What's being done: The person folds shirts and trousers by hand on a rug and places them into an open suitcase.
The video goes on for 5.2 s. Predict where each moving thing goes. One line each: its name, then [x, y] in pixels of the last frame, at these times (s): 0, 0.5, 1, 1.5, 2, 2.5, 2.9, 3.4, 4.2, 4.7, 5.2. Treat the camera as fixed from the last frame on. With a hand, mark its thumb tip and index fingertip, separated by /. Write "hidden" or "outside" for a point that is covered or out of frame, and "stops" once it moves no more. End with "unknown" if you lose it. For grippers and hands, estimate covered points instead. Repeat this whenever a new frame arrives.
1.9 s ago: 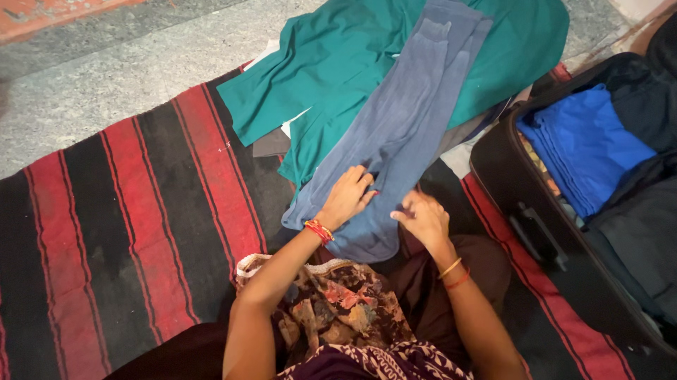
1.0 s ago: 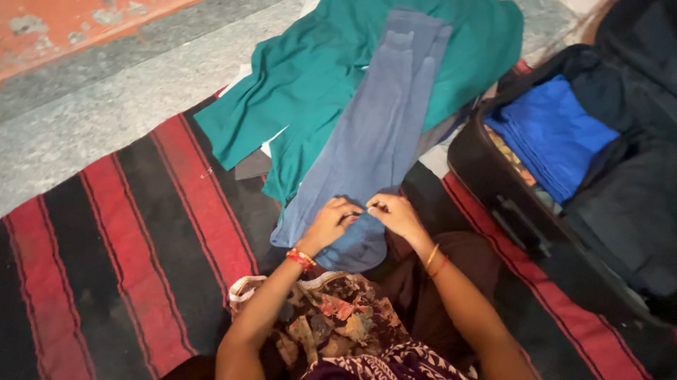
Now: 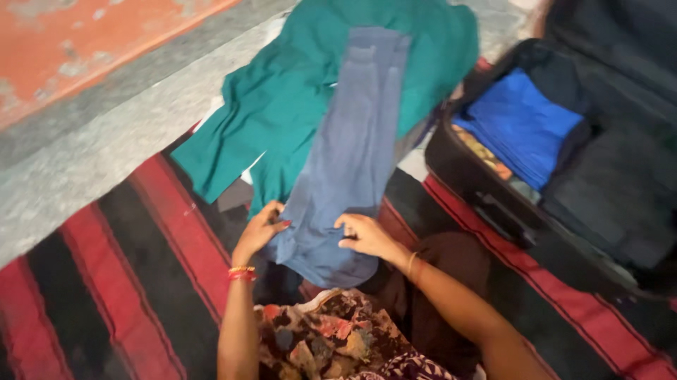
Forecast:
blue-grey long-sleeve shirt: [347, 160] [358, 161] [358, 157] [349, 170] [353, 163] [349, 157] [346, 152] [344, 148] [329, 192] stops
left hand: [290, 225]/[283, 214] [306, 245]/[318, 229] [301, 239]/[313, 227] [265, 234]/[273, 226] [330, 193]/[326, 173] [370, 196]/[368, 167] [365, 192]/[364, 163] [360, 195]/[360, 168] [343, 194]/[343, 180] [361, 197]/[353, 165] [357, 195]/[353, 166]
right hand: [340, 246]/[337, 227] [334, 253]/[329, 220] [365, 216]/[367, 210] [355, 236]/[353, 240] [360, 165]/[360, 147] [359, 101]/[362, 83] [375, 79]/[414, 54] [368, 68]/[381, 52] [373, 195]/[339, 169] [357, 175]/[348, 168] [363, 131]/[371, 108]

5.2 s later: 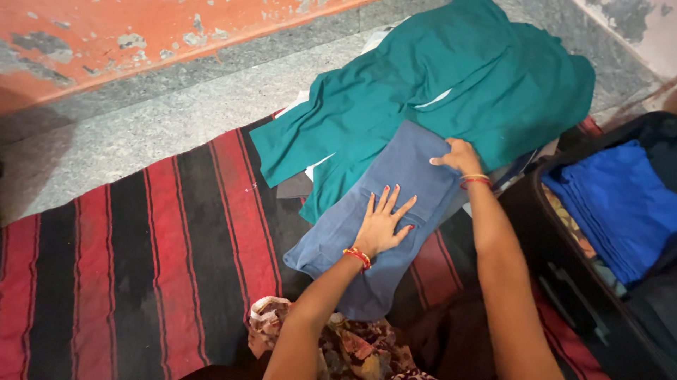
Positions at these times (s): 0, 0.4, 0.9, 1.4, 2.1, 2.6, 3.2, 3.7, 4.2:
blue-grey long-sleeve shirt: [379, 216] [386, 205] [408, 182] [399, 192] [404, 195] [397, 194] [403, 194] [356, 229] [374, 216]
left hand: [411, 228]/[415, 197] [413, 222]/[418, 191] [402, 232]/[405, 205] [345, 202]/[353, 199] [385, 207]/[376, 180] [412, 219]/[412, 190] [409, 219]/[407, 192] [364, 211]/[375, 199] [370, 207]/[386, 197]
right hand: [433, 163]/[447, 142] [445, 140]/[456, 113] [448, 140]/[460, 120] [381, 236]/[376, 219] [408, 222]/[420, 184] [440, 193]/[456, 169] [440, 189]/[452, 180] [352, 288]/[342, 278] [413, 213]/[424, 189]

